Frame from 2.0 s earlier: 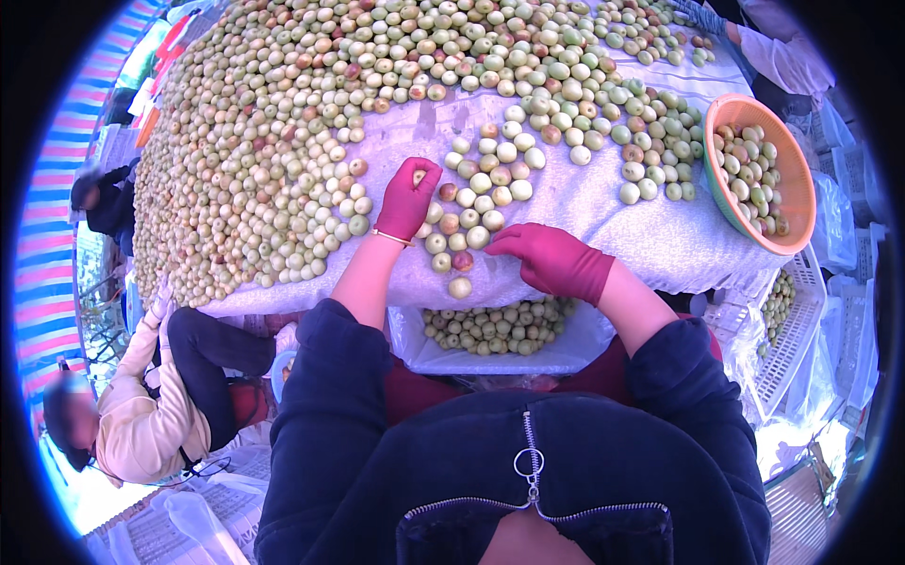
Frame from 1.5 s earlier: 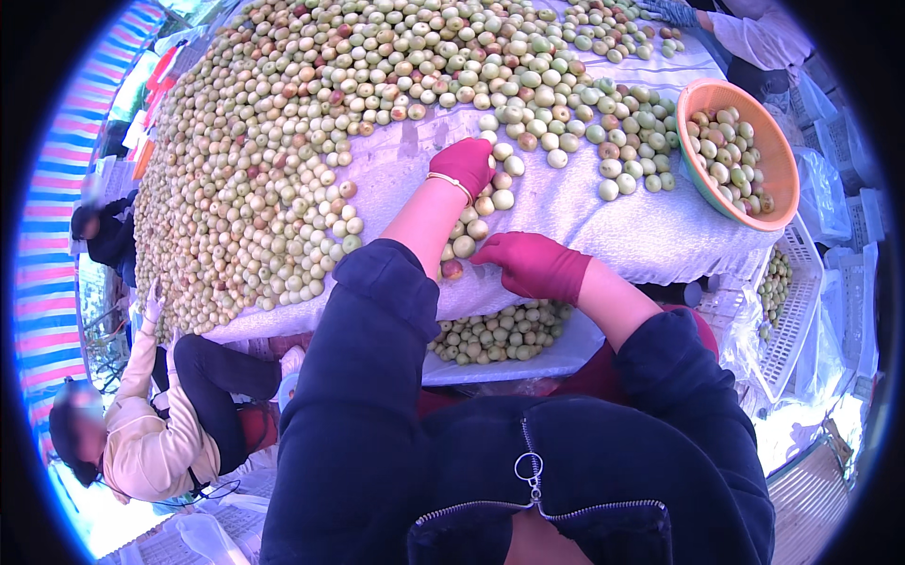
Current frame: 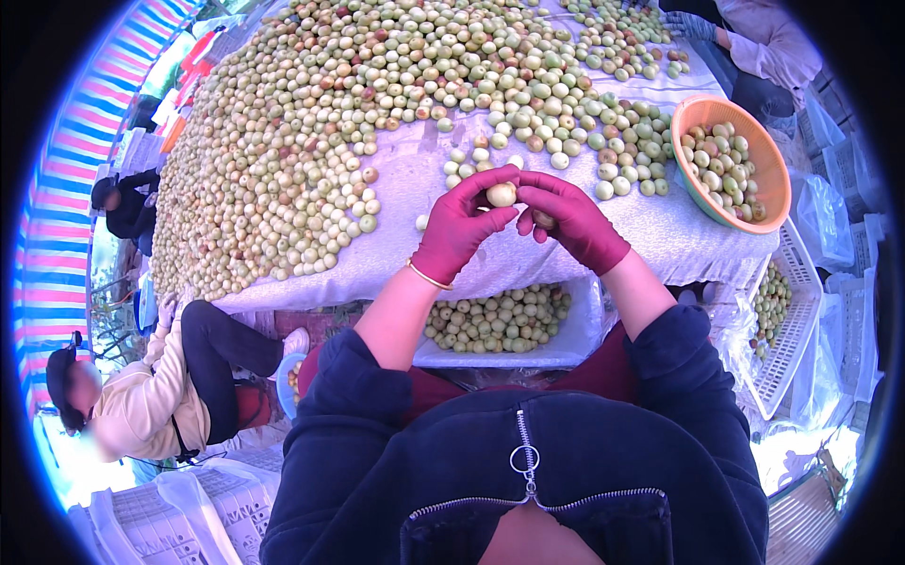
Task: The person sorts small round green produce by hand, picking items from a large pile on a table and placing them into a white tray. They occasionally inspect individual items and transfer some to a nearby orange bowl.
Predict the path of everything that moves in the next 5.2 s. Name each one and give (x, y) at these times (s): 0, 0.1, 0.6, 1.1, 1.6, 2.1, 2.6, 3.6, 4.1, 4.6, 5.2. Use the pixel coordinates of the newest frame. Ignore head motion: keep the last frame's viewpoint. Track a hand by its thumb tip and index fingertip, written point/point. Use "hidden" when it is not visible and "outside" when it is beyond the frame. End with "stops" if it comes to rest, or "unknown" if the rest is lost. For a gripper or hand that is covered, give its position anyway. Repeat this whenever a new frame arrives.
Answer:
pale green round fruit: (501, 195) (499, 198) (487, 253) (476, 303) (445, 286) (404, 264) (418, 244) hidden hidden hidden hidden
red-tinged round fruit: (543, 218) (544, 221) (597, 235) (643, 250) (682, 264) hidden hidden hidden hidden hidden hidden
bunch of green round fruits: (464, 169) (464, 169) (464, 169) (464, 169) (464, 169) (464, 169) (464, 169) (464, 217) (422, 261) hidden hidden
small handful of green fruits: hidden hidden hidden hidden hidden hidden hidden hidden (491, 168) (495, 193) (472, 233)
left hand: (513, 214)/(510, 171) (512, 218)/(510, 175) (484, 278)/(486, 245) (487, 316)/(492, 285) (434, 269)/(448, 269) (383, 268)/(405, 233) (400, 241)/(424, 226) (428, 263)/(420, 242) (447, 279)/(435, 227) (440, 281)/(453, 248) (438, 280)/(456, 255)
right hand: (523, 190)/(503, 183) (519, 194)/(500, 188) (468, 270)/(462, 263) (481, 301)/(470, 296) (661, 251)/(672, 221) (805, 319)/(799, 301) (614, 240)/(598, 216) (454, 176)/(460, 152) (455, 260)/(450, 243) (465, 165)/(469, 140) (469, 242)/(465, 221)

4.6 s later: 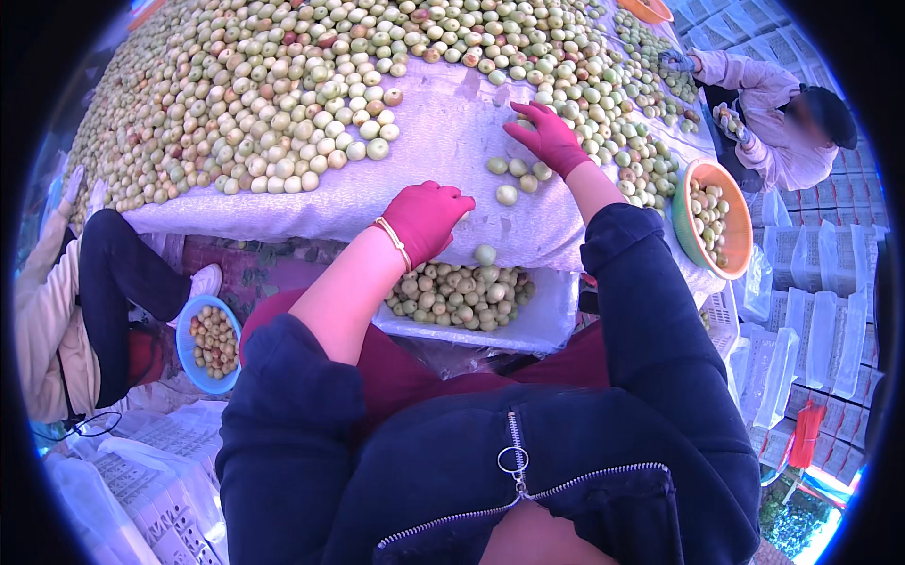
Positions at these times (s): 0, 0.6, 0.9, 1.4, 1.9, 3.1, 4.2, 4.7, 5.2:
small handful of green fruits: (520, 167) (492, 198) hidden hidden hidden hidden hidden hidden hidden
white paper slips: hidden hidden hidden hidden hidden hidden (735, 288) (550, 271) (519, 248)
left hand: (442, 239)/(469, 208) (440, 238)/(470, 216) (438, 243)/(464, 228) (412, 231)/(438, 195) (410, 234)/(436, 200) (410, 238)/(426, 211) (438, 250)/(455, 221) (536, 242)/(544, 239) (504, 234)/(511, 244)
right hand: (501, 129)/(508, 106) (482, 206)/(481, 183) (486, 278)/(470, 253) (456, 321)/(463, 264) (404, 304)/(387, 274) (720, 275)/(720, 266) (731, 302)/(741, 294) (582, 278)/(573, 254) (546, 247)/(534, 235)

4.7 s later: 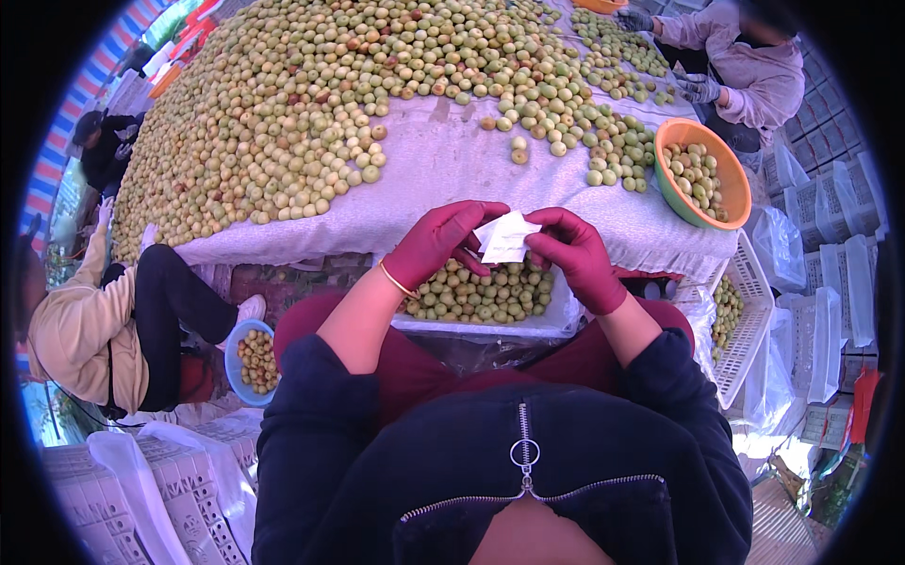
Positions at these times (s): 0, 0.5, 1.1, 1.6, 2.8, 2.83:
white paper slips: (505, 236) (482, 226) (486, 224) (483, 225) stops
left hand: (479, 209)/(500, 213) (458, 212)/(475, 224) (454, 210)/(470, 217) (455, 213)/(471, 222) (452, 213)/(471, 214) (451, 213)/(472, 214)
right hand: (534, 236)/(524, 218) (508, 222)/(498, 215) (520, 215)/(509, 208) stops

